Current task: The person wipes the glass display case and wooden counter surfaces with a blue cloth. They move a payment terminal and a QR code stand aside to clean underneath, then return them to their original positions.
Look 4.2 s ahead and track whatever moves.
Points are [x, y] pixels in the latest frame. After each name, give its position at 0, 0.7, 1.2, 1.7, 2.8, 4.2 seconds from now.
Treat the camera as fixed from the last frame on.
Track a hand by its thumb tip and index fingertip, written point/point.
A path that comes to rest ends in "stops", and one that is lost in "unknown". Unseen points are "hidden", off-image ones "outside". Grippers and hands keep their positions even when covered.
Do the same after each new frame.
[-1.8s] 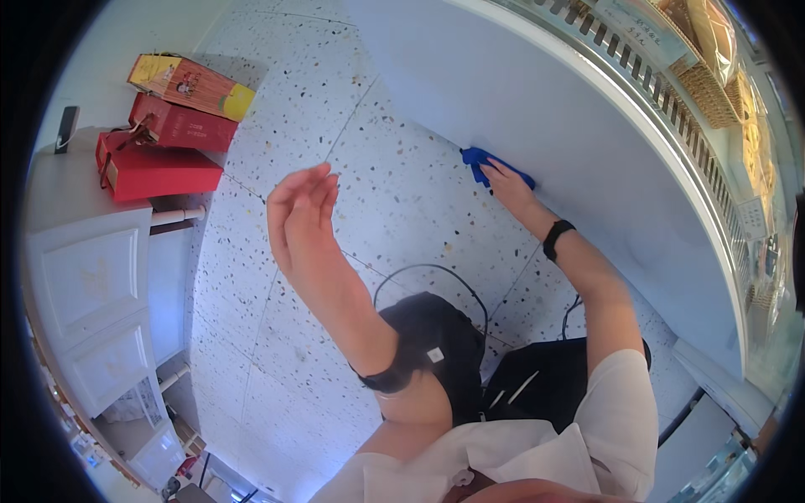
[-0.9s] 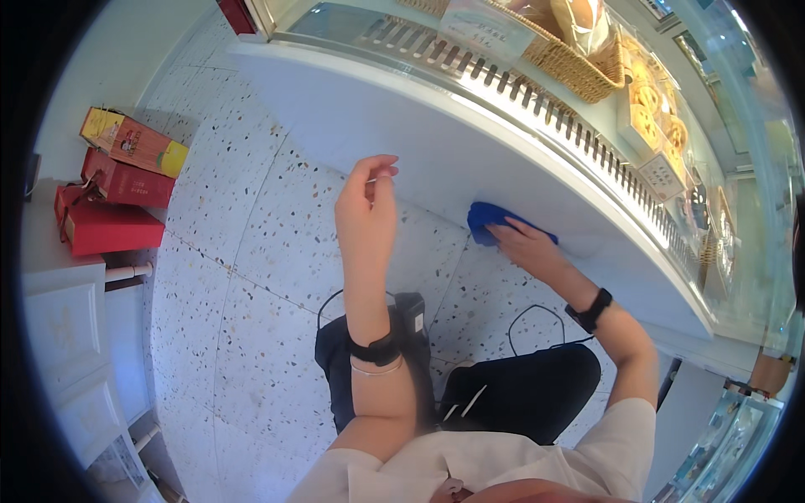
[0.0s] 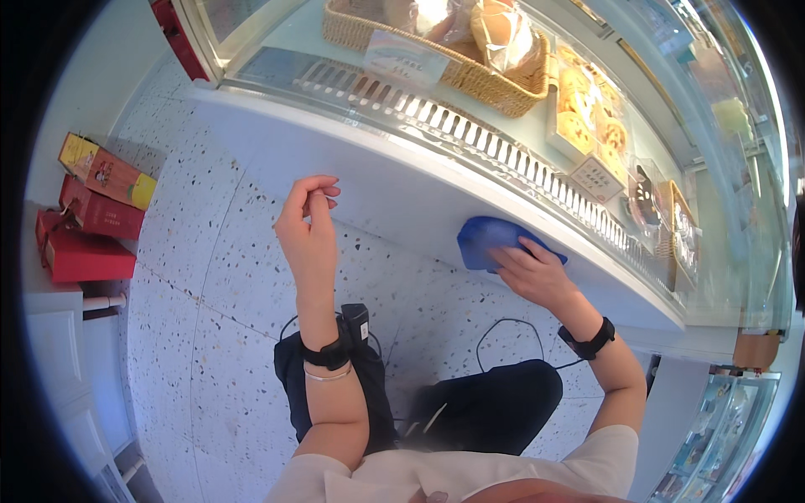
blue cloth: [498, 243] [520, 277] [503, 258] [553, 296] [521, 276] [612, 318]
left hand: [319, 191]/[336, 181] [371, 211]/[389, 204] [540, 257]/[551, 260] [525, 251]/[537, 249] unknown
right hand: [505, 271]/[502, 264] [533, 294]/[528, 287] [486, 274]/[478, 269] [548, 309]/[545, 305] [535, 283]/[526, 275] [621, 318]/[617, 320]

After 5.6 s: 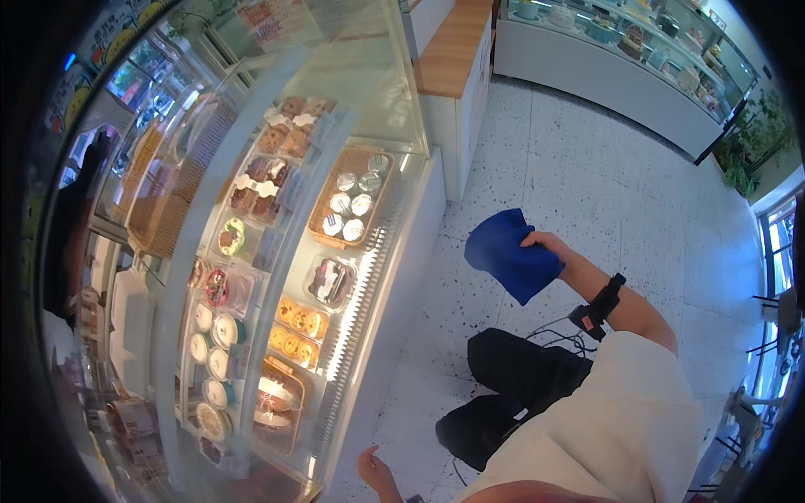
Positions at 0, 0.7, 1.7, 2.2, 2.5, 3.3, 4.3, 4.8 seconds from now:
blue cloth: [511, 254] [620, 195] [482, 15] [386, 57] [347, 30] [415, 5] outside outside
red and white acrylic promotional sign: [262, 20] [262, 20] [262, 20] [262, 20] [262, 20] [252, 17] outside outside
left hand: [373, 459]/[376, 449] [434, 391]/[428, 384] [442, 55]/[425, 43] [415, 43]/[396, 36] [391, 37]/[368, 32] [271, 23]/[266, 35] outside outside
right hand: [523, 242]/[506, 245] [624, 180]/[606, 188] [503, 23]/[478, 20] [410, 51]/[398, 57] [371, 30]/[355, 34] [433, 6]/[418, 7] outside outside

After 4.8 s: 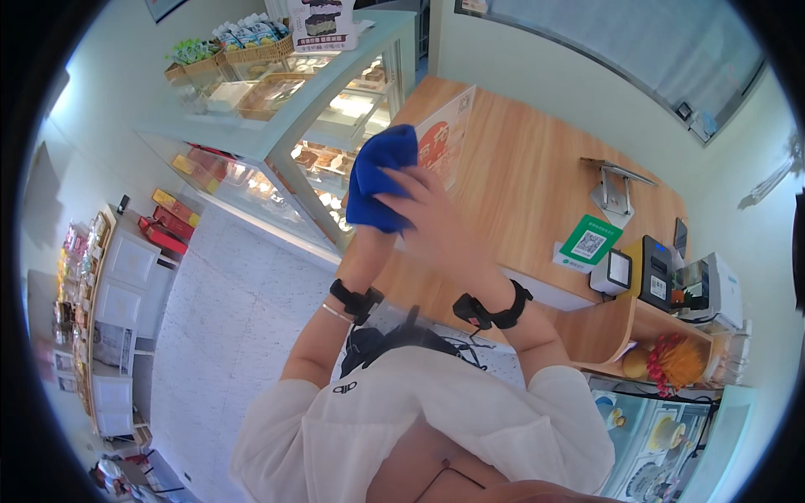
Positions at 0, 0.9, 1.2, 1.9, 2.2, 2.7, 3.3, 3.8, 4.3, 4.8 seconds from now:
blue cloth: [381, 179] [418, 155] [417, 182] [440, 181] [417, 227] [445, 277] [577, 253] [351, 238] [517, 273] [481, 246]
red and white acrylic promotional sign: [440, 145] [449, 164] [440, 162] [441, 161] [437, 162] [423, 159] [393, 236] [392, 319] [352, 284] [410, 172]
left hand: [402, 205]/[393, 182] [400, 126]/[411, 105] [397, 124]/[405, 102] [392, 120]/[405, 106] [393, 119]/[412, 111] [416, 151]/[398, 125] [330, 221]/[339, 212] [318, 315]/[334, 295] [230, 297]/[236, 271] [298, 168]/[314, 141]
right hand: [409, 216]/[382, 183] [403, 190]/[422, 156] [414, 188]/[434, 161] [427, 196]/[435, 186] [408, 253]/[408, 238] [455, 285]/[433, 267] [574, 269]/[570, 241] [392, 241]/[354, 251] [506, 251]/[486, 242] [491, 214]/[474, 207]

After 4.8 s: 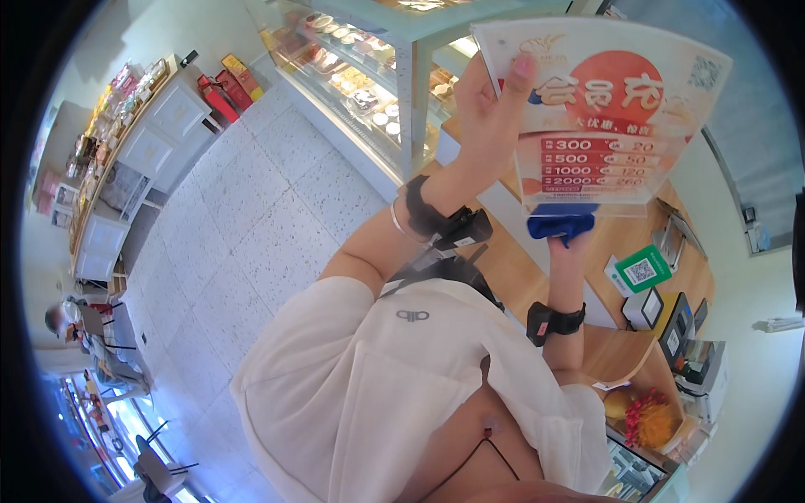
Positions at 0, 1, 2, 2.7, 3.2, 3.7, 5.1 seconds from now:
blue cloth: [561, 223] [528, 316] [536, 310] [538, 301] [568, 244] [477, 141] [514, 154]
red and white acrylic promotional sign: [597, 119] [533, 50] [532, 50] [524, 55] [515, 56] stops
left hand: [523, 54]/[535, 45] [510, 21]/[504, 14] [510, 21]/[506, 14] [506, 31]/[501, 22] [461, 101]/[451, 82] [419, 143]/[422, 132] [478, 136]/[481, 114]
right hand: [582, 199]/[570, 186] [536, 319]/[534, 307] [545, 314]/[543, 303] [548, 304]/[545, 293] [566, 252]/[574, 242] [463, 160]/[473, 142] [503, 166]/[512, 151]

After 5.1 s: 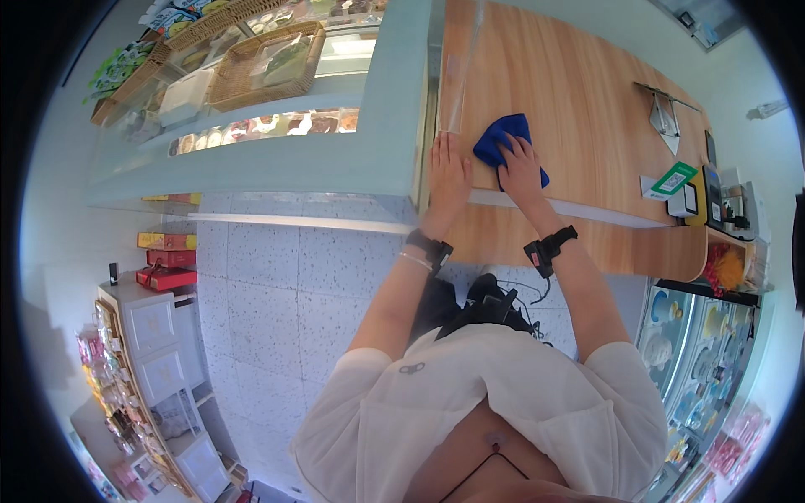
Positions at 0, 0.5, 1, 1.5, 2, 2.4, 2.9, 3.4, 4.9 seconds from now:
blue cloth: [506, 146] [528, 183] [528, 183] [524, 181] [522, 181] [522, 181] [527, 180] [460, 178] [630, 199]
red and white acrylic promotional sign: [460, 57] [455, 69] [456, 61] [454, 40] [445, 35] [451, 36] [459, 42] stops
green QR code stand: [669, 182] [669, 182] [669, 182] [669, 182] [669, 182] [669, 182] [669, 182] [669, 182] [662, 158]
left hand: [465, 158]/[451, 132] [461, 138]/[432, 119] [455, 109]/[429, 96] [449, 101]/[437, 98] [439, 102]/[434, 104] [442, 102]/[436, 107] [433, 148]/[418, 138] [418, 166]/[408, 158] [641, 149]/[634, 144]
right hand: [504, 166]/[501, 143] [531, 205]/[526, 184] [527, 205]/[523, 185] [522, 207]/[519, 186] [519, 209]/[517, 188] [519, 209]/[517, 188] [514, 211]/[515, 190] [461, 202]/[455, 184] [624, 215]/[626, 200]

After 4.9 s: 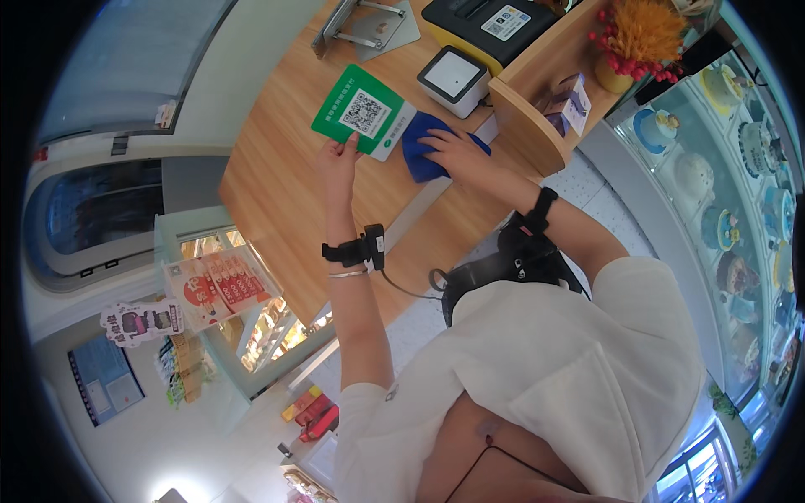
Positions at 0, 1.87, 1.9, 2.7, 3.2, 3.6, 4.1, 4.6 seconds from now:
blue cloth: [431, 147] [536, 75] [520, 62] outside outside outside [473, 17] [440, 39]
green QR code stand: [364, 113] [386, 118] stops
left hand: [352, 132]/[352, 129] [506, 205]/[508, 175] [508, 191]/[508, 161] [527, 59]/[488, 44] [549, 67]/[498, 41] stops
right hand: [444, 168]/[427, 156] [561, 97]/[531, 71] [543, 83]/[512, 62] outside outside outside [507, 10]/[483, 12] [462, 16]/[435, 32]

